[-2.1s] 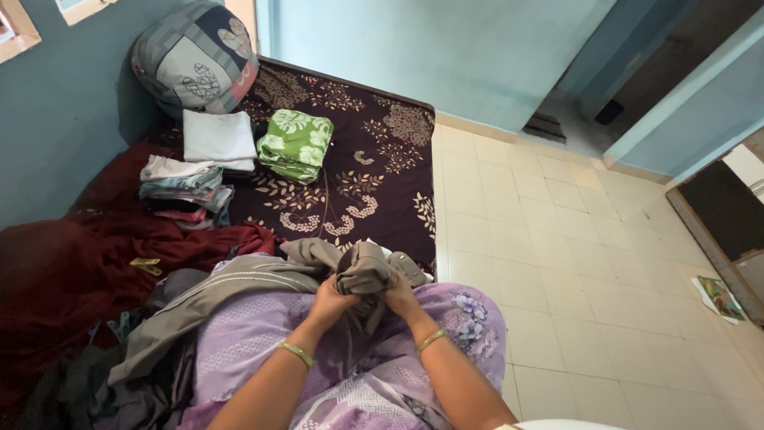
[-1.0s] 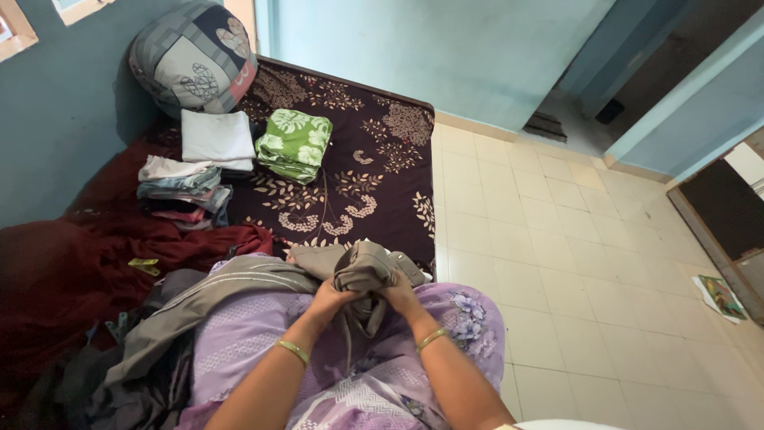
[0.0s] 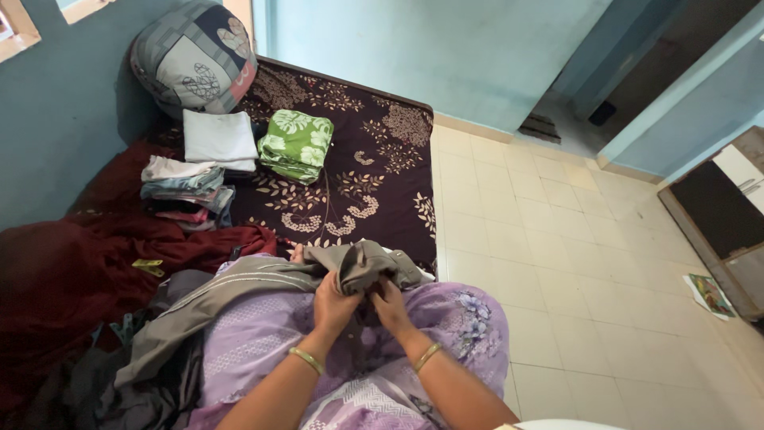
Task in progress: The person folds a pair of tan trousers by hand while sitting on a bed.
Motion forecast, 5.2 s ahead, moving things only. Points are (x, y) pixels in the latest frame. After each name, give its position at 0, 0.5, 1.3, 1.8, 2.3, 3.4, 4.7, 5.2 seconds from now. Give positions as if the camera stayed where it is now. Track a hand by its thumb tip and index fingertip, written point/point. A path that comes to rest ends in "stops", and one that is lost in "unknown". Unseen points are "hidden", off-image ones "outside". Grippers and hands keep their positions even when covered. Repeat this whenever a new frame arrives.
tan trousers: (346, 265) (348, 265) (356, 272) (358, 273) (358, 273) (357, 275) (359, 279) (361, 281)
left hand: (361, 289)/(350, 273) (366, 293)/(359, 276) (374, 315)/(380, 299) (379, 314)/(384, 295) (382, 308)/(381, 291) (373, 307)/(369, 294) (390, 322)/(385, 299) (389, 342)/(399, 320)
right hand: (372, 292)/(369, 276) (368, 291)/(364, 275) (364, 295)/(359, 280) (368, 290)/(364, 275) (366, 285)/(364, 269) (369, 294)/(367, 278) (375, 298)/(373, 282) (360, 305)/(355, 290)

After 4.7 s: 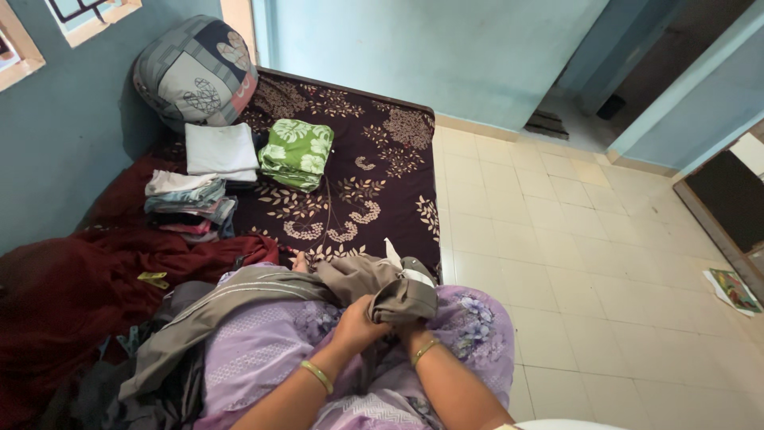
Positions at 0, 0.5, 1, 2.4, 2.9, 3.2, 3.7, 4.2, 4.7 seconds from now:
tan trousers: (358, 282) (360, 284) (358, 284) (323, 264) (316, 262) (352, 271) (367, 259) stops
left hand: (390, 325)/(384, 301) (389, 345)/(399, 323) (389, 340)/(396, 317) (240, 251)/(245, 245) (254, 245)/(266, 240) (360, 284)/(356, 269) (322, 268)/(325, 264) (344, 276)/(341, 267) (357, 299)/(353, 299)
right hand: (377, 300)/(374, 284) (362, 308)/(356, 293) (362, 306)/(356, 292) (537, 279)/(546, 276) (436, 262)/(442, 249) (353, 324)/(363, 274) (452, 247)/(461, 246) (422, 255)/(440, 262) (414, 260)/(421, 256)

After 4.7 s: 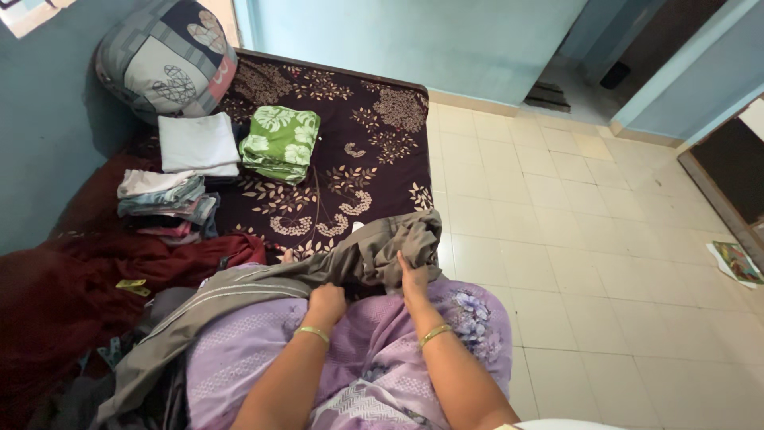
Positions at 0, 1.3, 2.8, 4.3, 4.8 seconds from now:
left hand: (341, 295)/(337, 295) (185, 316)/(176, 301) (322, 259)/(331, 259) (296, 248)/(301, 245) (316, 257)/(317, 244)
right hand: (398, 254)/(407, 248) (391, 260)/(397, 251) (352, 290)/(361, 256) (388, 261)/(385, 256) (397, 254)/(400, 248)

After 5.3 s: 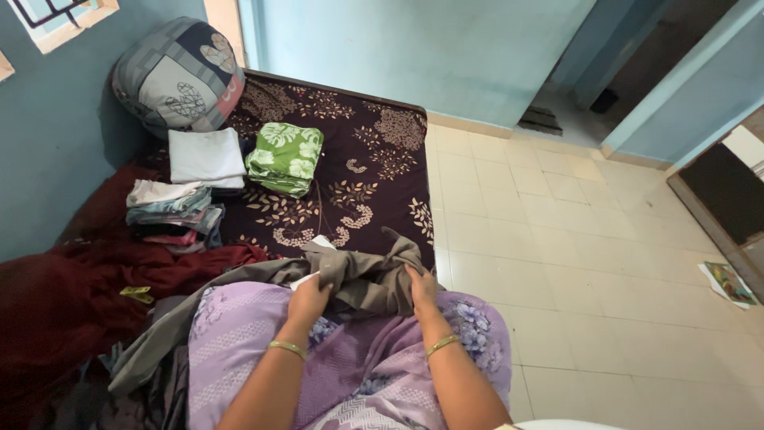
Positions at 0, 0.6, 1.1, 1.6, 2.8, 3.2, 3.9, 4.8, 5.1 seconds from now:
tan trousers: (356, 279) (352, 278) (360, 284) (355, 291) (358, 287) (359, 289) (336, 276) (341, 278) (342, 280)
left hand: (331, 284)/(321, 281) (333, 275)/(343, 269) (324, 292)/(323, 270) (330, 282)/(342, 275) (350, 311)/(345, 283) (334, 292)/(341, 296) (315, 282)/(324, 281) (317, 283)/(323, 282) (322, 283)/(327, 283)
right hand: (407, 265)/(406, 263) (358, 296)/(374, 257) (402, 271)/(397, 259) (374, 299)/(374, 279) (394, 283)/(386, 274) (389, 282)/(384, 270) (454, 324)/(452, 272) (487, 323)/(492, 273) (458, 316)/(468, 273)

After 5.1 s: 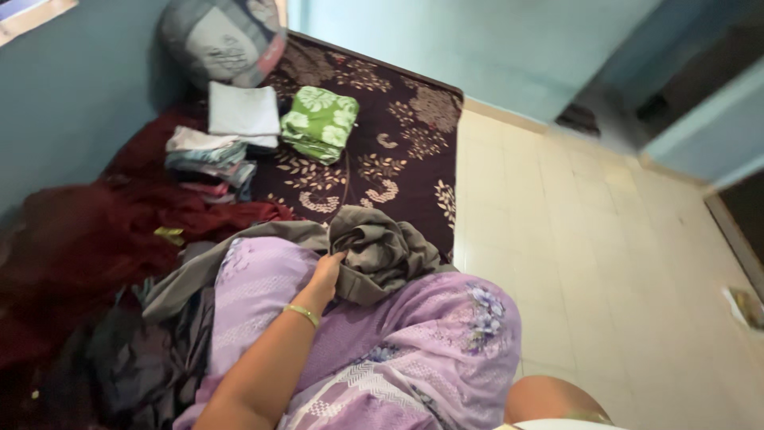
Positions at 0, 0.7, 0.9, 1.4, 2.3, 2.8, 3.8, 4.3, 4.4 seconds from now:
tan trousers: (364, 251) (370, 252) (367, 250) (376, 248) (378, 248) (379, 254) (389, 257) (383, 258) (383, 259)
left hand: (344, 252)/(349, 252) (356, 249)/(356, 248) (367, 262)/(363, 248) (372, 273)/(364, 242) (376, 268)/(374, 238) (361, 260)/(368, 258) (377, 274)/(385, 267) (369, 267)/(373, 261) (369, 266)/(373, 260)
right hand: (486, 291)/(500, 252) (422, 316)/(427, 305) (402, 271)/(403, 258) (397, 256)/(399, 246) (404, 262)/(402, 248) (413, 259)/(412, 247) (433, 252)/(432, 241) (404, 277)/(414, 246) (398, 281)/(405, 249)

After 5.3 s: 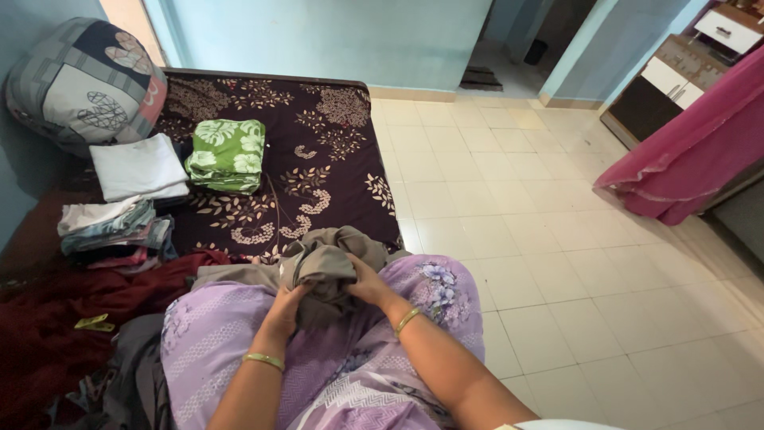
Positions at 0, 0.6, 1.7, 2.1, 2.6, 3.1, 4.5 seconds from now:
left hand: (310, 283)/(314, 270) (327, 291)/(328, 280) (313, 281)/(316, 270) (331, 289)/(329, 270) (328, 284)/(335, 278) (305, 275)/(312, 266) (307, 274)/(311, 267)
right hand: (340, 287)/(335, 256) (350, 261)/(351, 249) (337, 282)/(336, 255) (350, 257)/(346, 242) (355, 258)/(357, 238) (341, 268)/(350, 235) (329, 286)/(341, 239)

